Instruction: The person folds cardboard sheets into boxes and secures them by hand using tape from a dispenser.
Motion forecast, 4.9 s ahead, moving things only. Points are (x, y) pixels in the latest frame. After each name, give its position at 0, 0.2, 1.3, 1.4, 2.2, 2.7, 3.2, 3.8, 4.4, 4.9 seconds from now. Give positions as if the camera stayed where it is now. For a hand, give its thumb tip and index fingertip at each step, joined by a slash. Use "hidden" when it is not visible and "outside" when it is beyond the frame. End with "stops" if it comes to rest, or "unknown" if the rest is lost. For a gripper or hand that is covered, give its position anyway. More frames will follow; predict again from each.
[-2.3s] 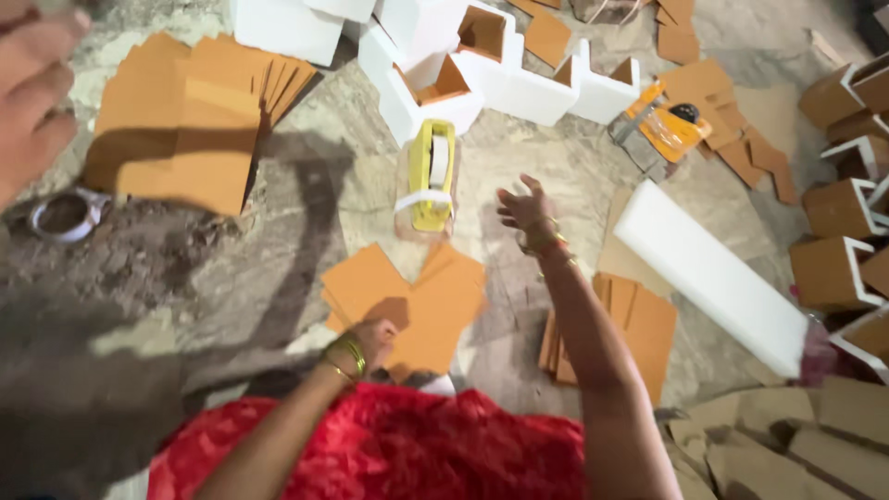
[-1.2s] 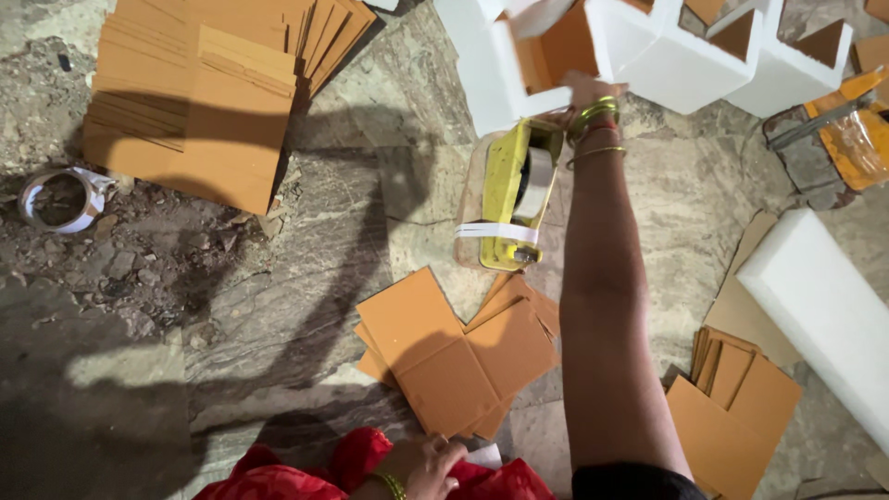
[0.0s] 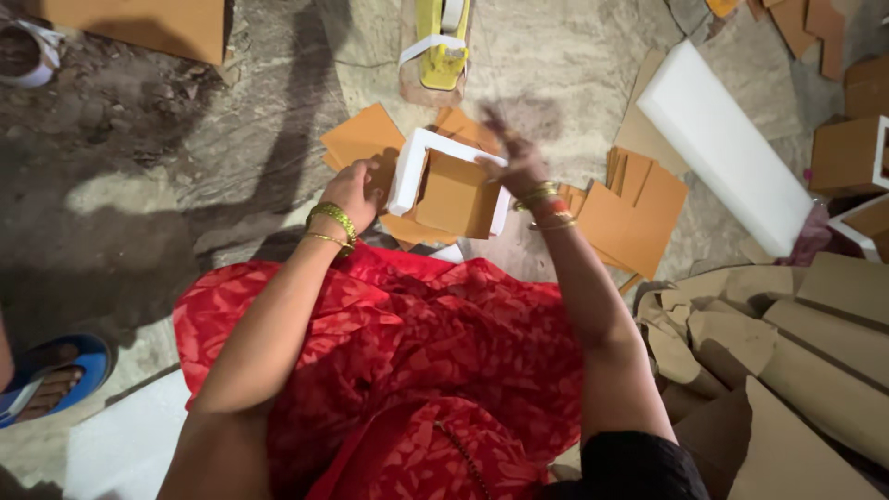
white foam corner piece with cardboard lining: (451, 185) (451, 192) (459, 193) (457, 193) (473, 202) (466, 195) (460, 204) (461, 200) (480, 203) (477, 198)
notched orange-brown cardboard sheet: (378, 147) (378, 147) (378, 147) (378, 147) (404, 188) (393, 182) (395, 180) (409, 175) (450, 148) (445, 143)
left hand: (378, 191)/(372, 165) (393, 188)/(386, 160) (430, 185)/(450, 172) (432, 186)/(450, 172) (360, 172)/(342, 133) (358, 159)/(344, 156) (371, 175)/(359, 170) (441, 197)/(411, 169) (435, 199)/(419, 158) (434, 198)/(411, 155)
right hand: (477, 159)/(489, 113) (515, 165)/(534, 134) (462, 200)/(499, 146) (468, 190)/(492, 140) (494, 197)/(510, 178) (492, 189)/(506, 171) (484, 193)/(494, 172) (468, 191)/(476, 171) (469, 143)/(480, 133) (476, 157)/(473, 150)

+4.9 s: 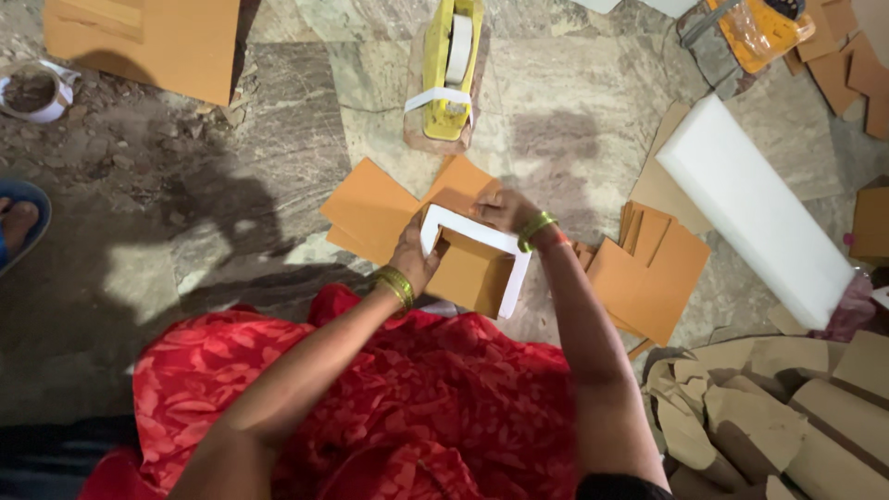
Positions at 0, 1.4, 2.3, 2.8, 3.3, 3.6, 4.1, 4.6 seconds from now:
white foam corner piece with cardboard lining: (472, 260) (444, 222) (441, 217) (444, 219) (443, 222) (439, 223) (440, 229) (437, 233)
notched orange-brown cardboard sheet: (444, 201) (362, 196) stops
left hand: (433, 254)/(412, 211) (405, 211)/(393, 163) (404, 208)/(393, 161) (405, 209)/(391, 164) (405, 217)/(396, 167) (412, 221)/(398, 171) stops
right hand: (479, 213)/(477, 206) (531, 133)/(540, 125) (455, 206)/(445, 202) (427, 224)/(427, 221) (420, 211)/(431, 220) (470, 179)/(458, 179) (458, 144)/(447, 146) (440, 187)/(452, 184)

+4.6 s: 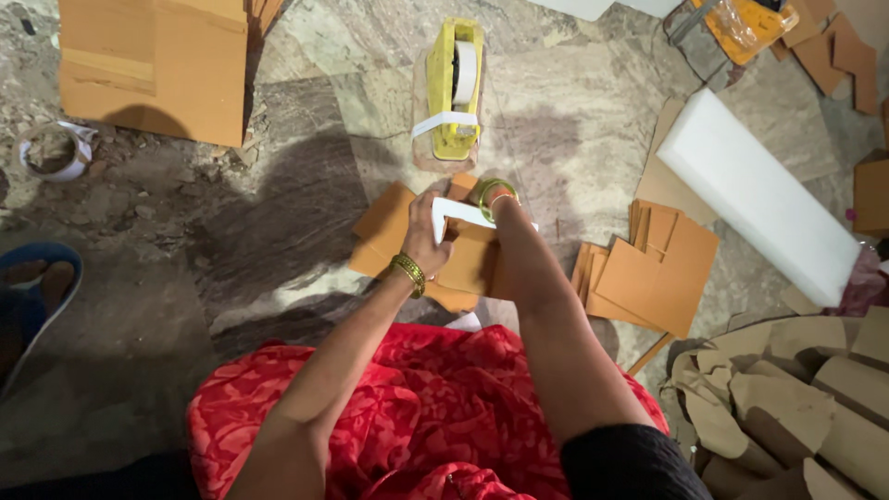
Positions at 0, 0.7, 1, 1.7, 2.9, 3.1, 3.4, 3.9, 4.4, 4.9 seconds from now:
white foam corner piece with cardboard lining: (475, 246) (481, 252) (475, 245) (478, 249) (482, 259) (484, 263) (482, 267) (484, 268) (478, 252) (444, 239)
left hand: (446, 240)/(430, 189) (437, 254)/(427, 205) (429, 233)/(430, 207) (450, 220)/(451, 195) (462, 225)/(459, 201) (462, 231)/(464, 206) (464, 223)/(464, 207) (469, 228)/(464, 204) (454, 227)/(440, 193) (439, 220)/(443, 192)
right hand: (465, 197)/(476, 193) (469, 225)/(477, 211) (480, 211)/(493, 199) (479, 160)/(476, 166) (477, 150)/(475, 148) (468, 143)/(462, 146) (459, 174)/(468, 178) (469, 195)/(474, 191) (468, 213)/(474, 188) (482, 204)/(489, 179)

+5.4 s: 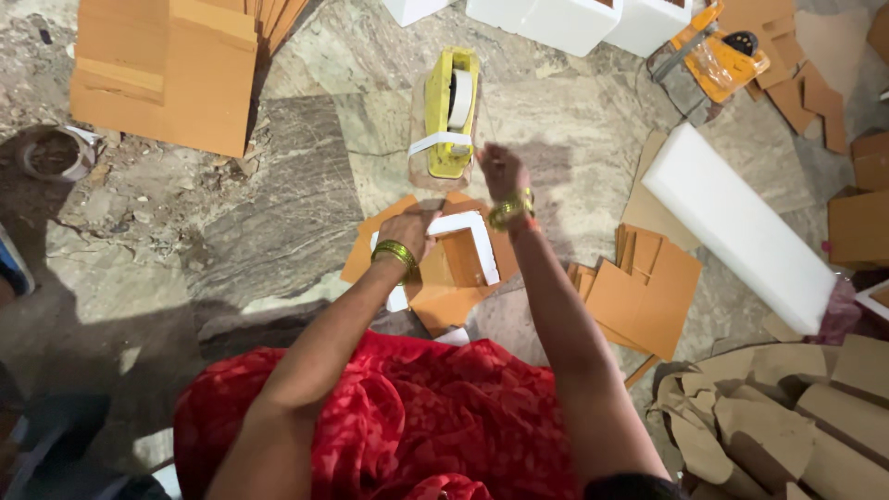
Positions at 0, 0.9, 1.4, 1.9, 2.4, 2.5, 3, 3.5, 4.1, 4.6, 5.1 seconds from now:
white foam corner piece with cardboard lining: (439, 257) (435, 258) (442, 251) (440, 254) (441, 254) (443, 259) (433, 273) (438, 269) (440, 275) (514, 243) (504, 242)
left hand: (433, 239)/(439, 211) (433, 237)/(439, 211) (431, 236)/(438, 210) (432, 233)/(442, 209) (432, 237)/(441, 209) (430, 242)/(441, 216) (432, 251)/(445, 230) (437, 253)/(445, 231) (467, 306)/(488, 298) outside (479, 196)/(486, 183)
right hand: (478, 159)/(482, 152) (467, 268)/(474, 254) (445, 246)/(443, 245) (472, 231)/(470, 227) (455, 158)/(451, 161) (453, 172)/(451, 176) (447, 230)/(452, 224) (453, 250)/(464, 220) (476, 259)/(487, 243) (551, 257)/(569, 249) (534, 244)/(557, 226)

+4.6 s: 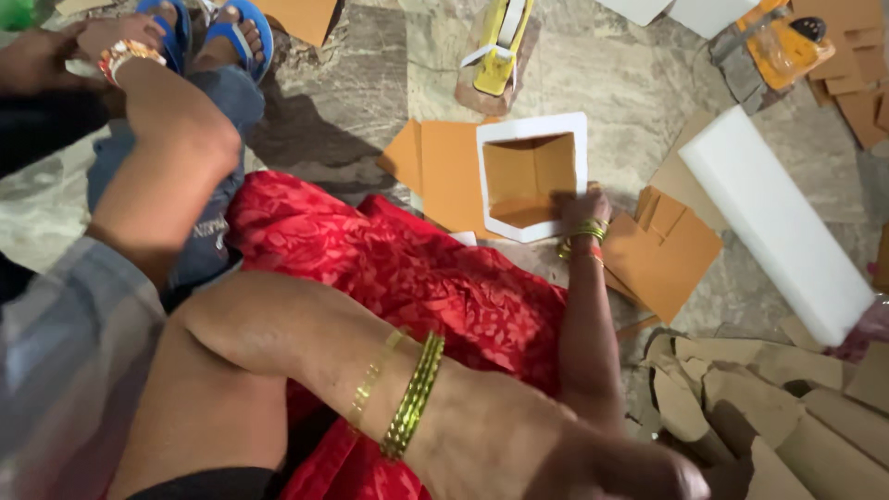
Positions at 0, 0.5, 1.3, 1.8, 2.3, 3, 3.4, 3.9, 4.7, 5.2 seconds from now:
white foam corner piece with cardboard lining: (532, 176) (522, 180) (526, 201) (523, 197) (543, 192) (533, 222) (529, 230) (532, 231) (532, 223) (523, 222)
notched orange-brown cardboard sheet: (303, 18) (303, 18) (303, 18) outside (354, 35) (454, 190) (458, 202) (444, 166) (466, 199) (466, 199)
left hand: outside (516, 85)/(525, 77) outside outside (323, 21)/(324, 25) (450, 222)/(446, 214) (414, 216)/(410, 214) (417, 167)/(403, 155) (440, 172)/(427, 164) (440, 185)/(433, 182)
right hand: (561, 194)/(580, 194) (549, 187)/(574, 176) (555, 200)/(569, 183) (553, 199)/(567, 181) (567, 201)/(587, 194) (564, 223)/(578, 201) (551, 224)/(563, 197) (552, 223)/(563, 201) (552, 216)/(571, 198) (548, 212)/(562, 191)

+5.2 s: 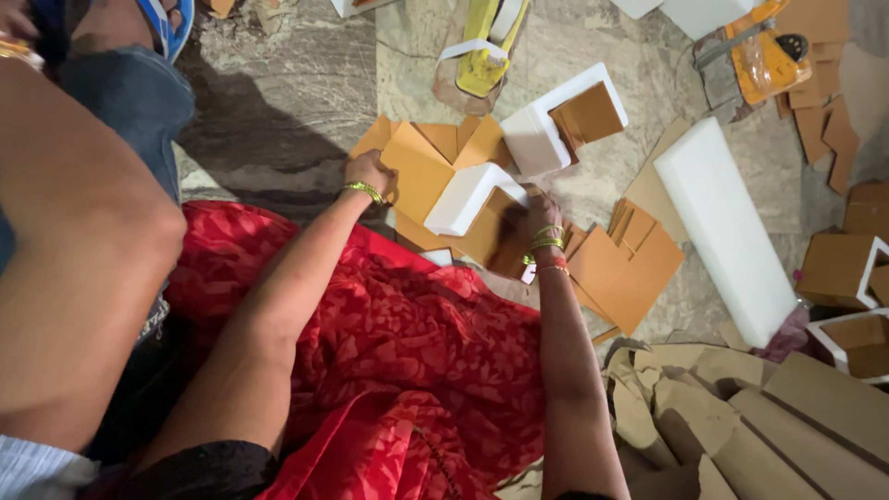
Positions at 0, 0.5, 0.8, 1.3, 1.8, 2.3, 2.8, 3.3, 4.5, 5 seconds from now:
white foam corner piece with cardboard lining: (481, 218) (474, 214) (476, 216) (487, 216) (491, 213) (490, 211) (489, 215) (460, 219) (481, 213) (479, 192)
notched orange-brown cardboard sheet: (425, 176) (418, 177) (422, 178) (459, 168) (476, 152) (480, 150) (465, 145) (447, 173) (482, 154) (487, 136)
left hand: (395, 169)/(387, 164) (394, 174)/(386, 164) (397, 175)/(388, 167) (441, 226)/(438, 199) (461, 215)/(451, 153) (467, 210)/(457, 150) (466, 193)/(458, 151) (446, 229)/(440, 181) (457, 192)/(466, 144) (451, 166)/(462, 121)
right hand: (506, 210)/(523, 189) (501, 208)/(515, 185) (502, 210)/(517, 187) (495, 210)/(511, 193) (493, 208)/(504, 182) (496, 205)/(505, 178) (489, 155)/(489, 140) (476, 94)/(479, 88) (479, 201)/(485, 171) (520, 120)/(517, 112)

